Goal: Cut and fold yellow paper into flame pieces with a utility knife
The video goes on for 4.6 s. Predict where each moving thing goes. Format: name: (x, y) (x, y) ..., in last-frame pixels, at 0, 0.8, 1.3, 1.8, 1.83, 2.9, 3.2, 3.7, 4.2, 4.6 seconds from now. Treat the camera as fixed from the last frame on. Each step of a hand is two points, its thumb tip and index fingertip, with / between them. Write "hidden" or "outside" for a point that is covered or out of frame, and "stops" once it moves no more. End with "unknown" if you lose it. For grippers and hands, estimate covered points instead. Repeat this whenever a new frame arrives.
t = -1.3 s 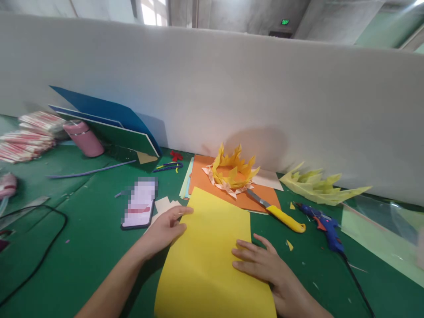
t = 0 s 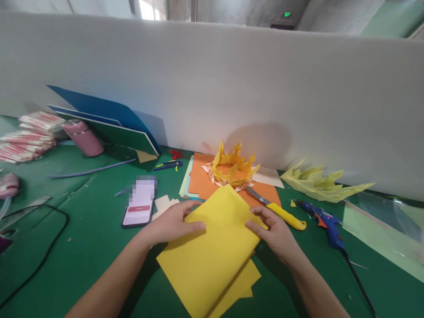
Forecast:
yellow paper sheet: (211, 252) (220, 239) (220, 241) (220, 240) (220, 240) (212, 246) (212, 246) (212, 245) (213, 245) (211, 249)
left hand: (204, 223)/(205, 210) (208, 219)/(204, 214) (207, 221)/(205, 216) (207, 221)/(206, 214) (207, 221)/(206, 212) (194, 226)/(200, 210) stops
right hand: (246, 219)/(249, 212) (229, 235)/(229, 219) (227, 238)/(229, 221) (226, 237)/(230, 221) (226, 237)/(229, 220) (222, 238)/(211, 220) (221, 239)/(210, 222) (218, 245)/(219, 207) (225, 259)/(225, 221) outside/(229, 266)

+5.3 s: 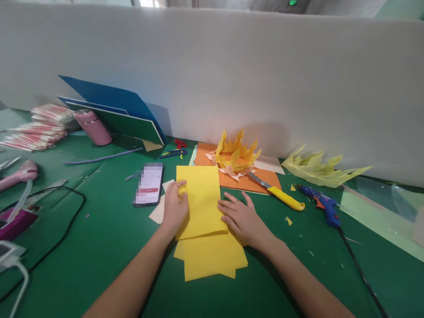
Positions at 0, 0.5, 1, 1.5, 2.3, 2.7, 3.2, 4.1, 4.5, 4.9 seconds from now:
yellow paper sheet: (200, 201) (203, 204) (200, 197) (194, 197) (193, 196) (193, 196) (193, 195) (194, 201) (197, 213) (196, 217)
yellow utility knife: (277, 193) (277, 193) (276, 193) (258, 226) (257, 229) (247, 242) (249, 240) (242, 220) (247, 228) (242, 233)
left hand: (185, 193)/(187, 184) (194, 198)/(186, 185) (194, 199)/(191, 183) (210, 209)/(216, 204) (212, 201)/(217, 199) (216, 202)/(218, 200) (217, 204)/(218, 197) (217, 205)/(216, 192) (214, 200)/(217, 203) (208, 198)/(209, 200)
right hand: (223, 214)/(214, 210) (233, 234)/(232, 236) (272, 192)/(270, 181) (260, 227)/(248, 224) (259, 230)/(247, 223) (246, 242)/(236, 231) (249, 239)/(238, 230) (240, 220)/(232, 216) (247, 229)/(235, 224) (241, 233)/(232, 227)

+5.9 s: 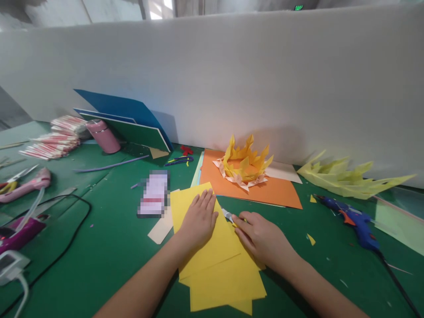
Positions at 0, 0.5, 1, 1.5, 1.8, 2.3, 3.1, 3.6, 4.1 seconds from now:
yellow paper sheet: (203, 230) (204, 232) (204, 232) (203, 232) (203, 233) (203, 233) (210, 233) (238, 224) (240, 219)
yellow utility knife: (241, 230) (236, 218) (234, 216) (233, 211) (230, 207) (234, 204) (278, 221) (288, 222) (288, 222)
left hand: (216, 212)/(215, 197) (216, 212)/(215, 197) (215, 212)/(212, 195) (215, 212)/(211, 194) (215, 212)/(212, 194) (212, 208)/(209, 190) (196, 194)/(199, 194) (195, 196)/(200, 197) (200, 197)/(200, 198)
right hand: (238, 227)/(232, 220) (232, 216)/(227, 210) (234, 216)/(229, 209) (230, 210)/(225, 203) (226, 204)/(221, 198) (233, 207)/(227, 199) (264, 211)/(255, 201) (236, 206)/(226, 200) unknown

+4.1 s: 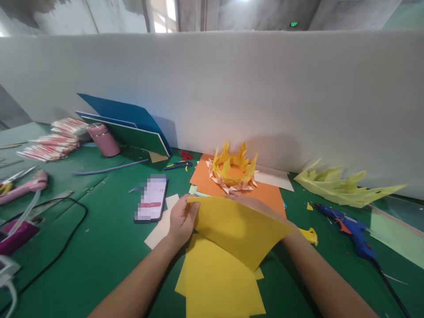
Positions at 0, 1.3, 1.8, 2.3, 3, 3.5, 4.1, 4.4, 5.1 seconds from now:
yellow paper sheet: (238, 226) (226, 202) (223, 197) (229, 216) (227, 239) (226, 236) (229, 247) (225, 253) (227, 250)
yellow paper half sheet: hidden (300, 183) (282, 196) stops
left hand: (199, 202)/(198, 203) (193, 192)/(194, 194) (192, 191)/(193, 193) (209, 203)/(202, 190) (223, 221)/(212, 209) (219, 214)/(204, 195) (220, 220)/(202, 210) (213, 228)/(197, 222) (212, 229)/(203, 230)

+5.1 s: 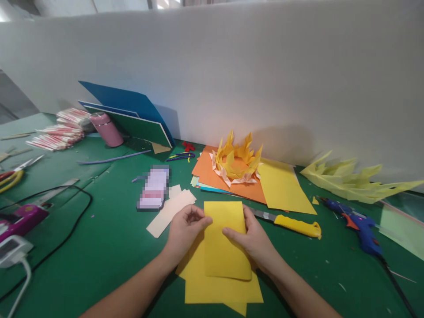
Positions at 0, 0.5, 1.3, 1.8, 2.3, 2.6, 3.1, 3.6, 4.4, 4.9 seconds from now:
yellow paper sheet: (226, 239) (227, 241) (219, 239) (216, 237) (215, 239) (214, 239) (218, 237) (219, 237) (211, 226) (212, 227)
yellow utility knife: (286, 223) (286, 223) (286, 223) (286, 223) (286, 223) (286, 223) (286, 223) (286, 223) (281, 220) (275, 242)
left hand: (211, 219)/(202, 219) (212, 220)/(205, 220) (205, 217)/(204, 218) (204, 217)/(207, 218) (203, 216)/(207, 216) (212, 223)/(218, 224) (222, 238)/(222, 224) (224, 240)/(226, 223) (206, 232)/(224, 218) (210, 229)/(229, 222)
right hand: (221, 227)/(229, 207) (222, 227)/(230, 207) (227, 226)/(232, 201) (222, 242)/(204, 239) (221, 243)/(205, 239) (219, 241)/(214, 245) (222, 243)/(229, 240) (222, 242)/(231, 222) (283, 222)/(279, 215) (287, 243)/(272, 233)

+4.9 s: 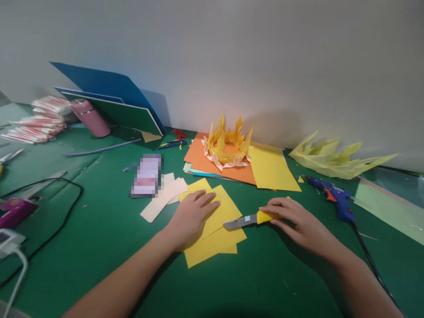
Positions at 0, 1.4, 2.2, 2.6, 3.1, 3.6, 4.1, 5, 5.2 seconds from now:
yellow utility knife: (262, 217) (257, 240) (257, 243) (258, 238) (253, 226) (244, 214) (232, 199) (227, 195) (234, 190)
left hand: (202, 211)/(220, 204) (210, 214)/(219, 202) (217, 218)/(219, 200) (217, 218)/(220, 200) (217, 218)/(219, 200) (217, 218)/(213, 193) (217, 219)/(215, 191) (218, 218)/(213, 194) (217, 218)/(212, 194)
right hand: (272, 218)/(260, 210) (264, 245)/(248, 232) (263, 249)/(250, 235) (267, 245)/(251, 232) (261, 232)/(247, 221) (251, 218)/(239, 208) (234, 202)/(225, 194) (227, 196)/(220, 188) (241, 198)/(231, 189)

